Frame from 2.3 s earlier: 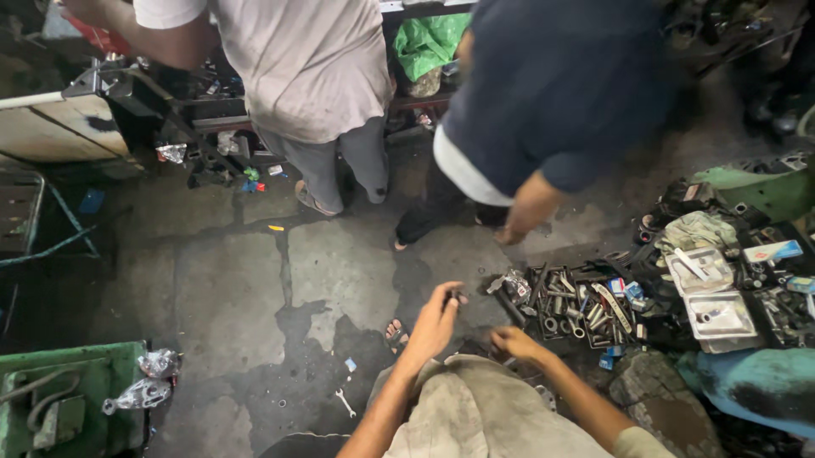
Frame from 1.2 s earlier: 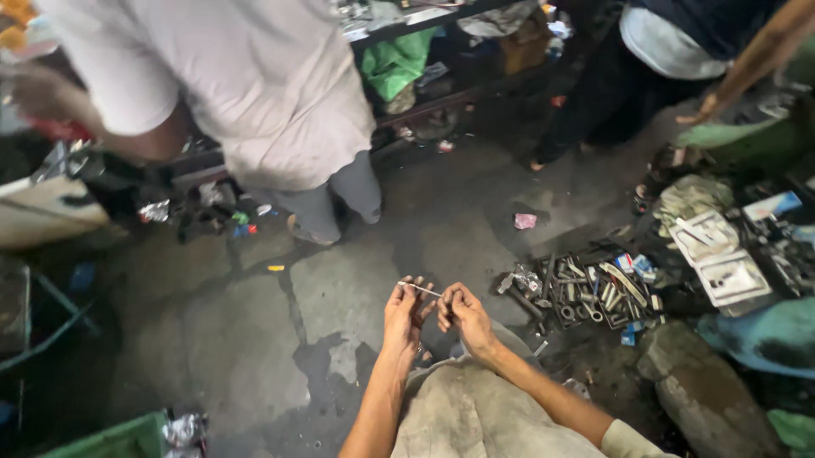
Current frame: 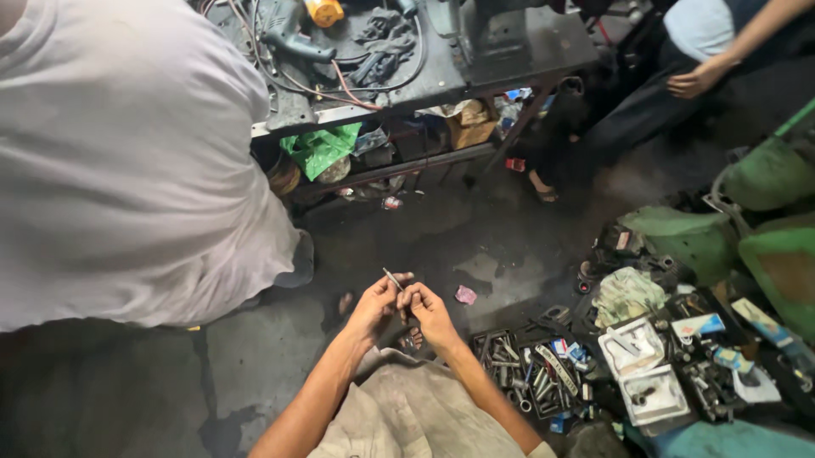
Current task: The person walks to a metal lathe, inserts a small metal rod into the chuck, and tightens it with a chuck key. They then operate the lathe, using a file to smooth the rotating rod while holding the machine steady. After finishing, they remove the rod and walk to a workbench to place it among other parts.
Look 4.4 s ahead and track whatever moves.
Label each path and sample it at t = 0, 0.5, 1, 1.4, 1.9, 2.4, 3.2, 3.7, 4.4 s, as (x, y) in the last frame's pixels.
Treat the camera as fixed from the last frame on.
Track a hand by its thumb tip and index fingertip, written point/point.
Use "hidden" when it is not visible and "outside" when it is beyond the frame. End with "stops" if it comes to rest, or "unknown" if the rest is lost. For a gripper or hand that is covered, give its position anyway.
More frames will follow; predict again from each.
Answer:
thin metal rod: (395, 281) (394, 204) (338, 149) (318, 140) (331, 108) (359, 97) (258, 173) (121, 227) (122, 67)
left hand: (394, 280)/(407, 278) (385, 195)/(394, 199) (325, 140)/(336, 140) (314, 130)/(326, 127) (328, 91)/(332, 93) (363, 72)/(361, 52) (243, 168)/(240, 167) (102, 224)/(106, 225) (69, 58)/(128, 74)
right hand: (413, 293)/(405, 304) (413, 214)/(408, 227) (357, 146)/(358, 160) (346, 135)/(348, 151) (350, 128)/(357, 132) (373, 128)/(388, 123) (292, 163)/(304, 176) (166, 206)/(181, 225) (161, 110)/(161, 92)

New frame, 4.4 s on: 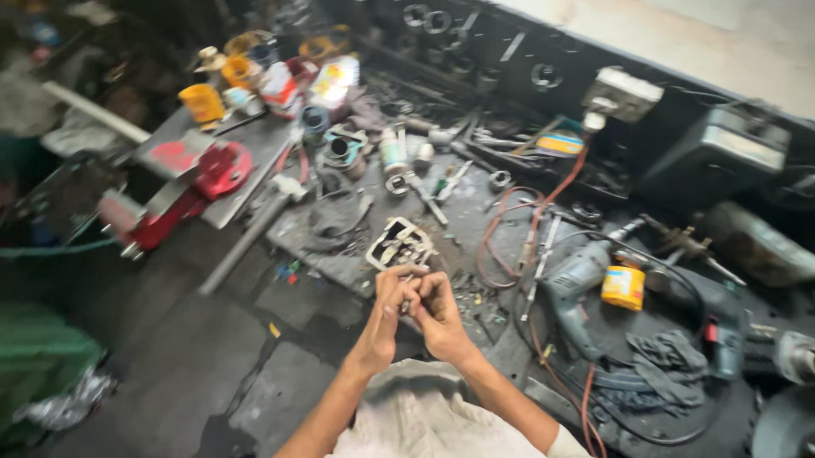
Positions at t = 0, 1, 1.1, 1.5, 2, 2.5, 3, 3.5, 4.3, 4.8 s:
thin metal rod: (414, 280) hidden hidden hidden (383, 206) (385, 211) (378, 205) (369, 239) (401, 233) (423, 229)
dark grey rag: (337, 219) (337, 219) (337, 219) (336, 210) (361, 224) (362, 223) (363, 215) (359, 212) (315, 178) (315, 178)
left hand: (386, 308)/(415, 309) (331, 192)/(326, 192) (319, 200)/(310, 191) (329, 212)/(318, 203) (367, 220)/(350, 208) (389, 236)/(382, 224) (382, 223)/(368, 222) (344, 189)/(357, 187) (395, 230)/(403, 242) (410, 216)/(420, 219)
right hand: (410, 306)/(423, 294) (426, 275)/(423, 266) (414, 275)/(410, 262) (394, 273)/(388, 254) (390, 234)/(385, 228) (393, 225)/(389, 230) (388, 228)/(382, 220) (390, 252)/(385, 253) (437, 244)/(433, 250) (444, 248)/(440, 255)

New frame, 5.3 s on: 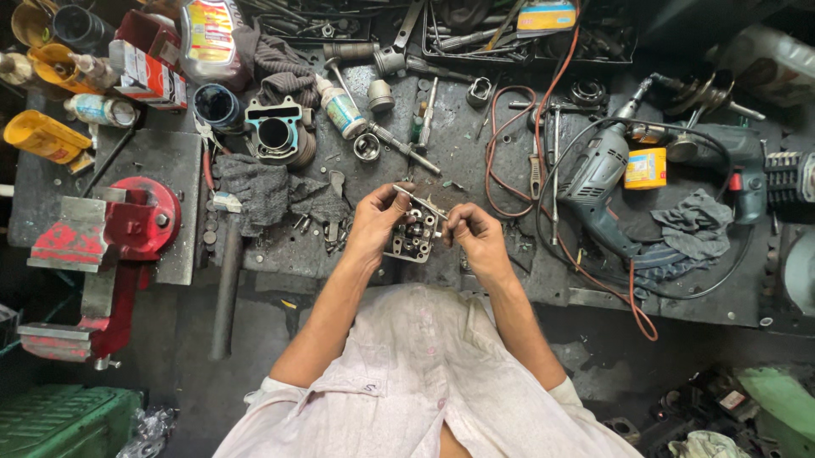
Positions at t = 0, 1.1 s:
left hand: (406, 195)/(413, 189) (410, 206)/(424, 202)
right hand: (454, 221)/(451, 226) (433, 228)/(428, 233)

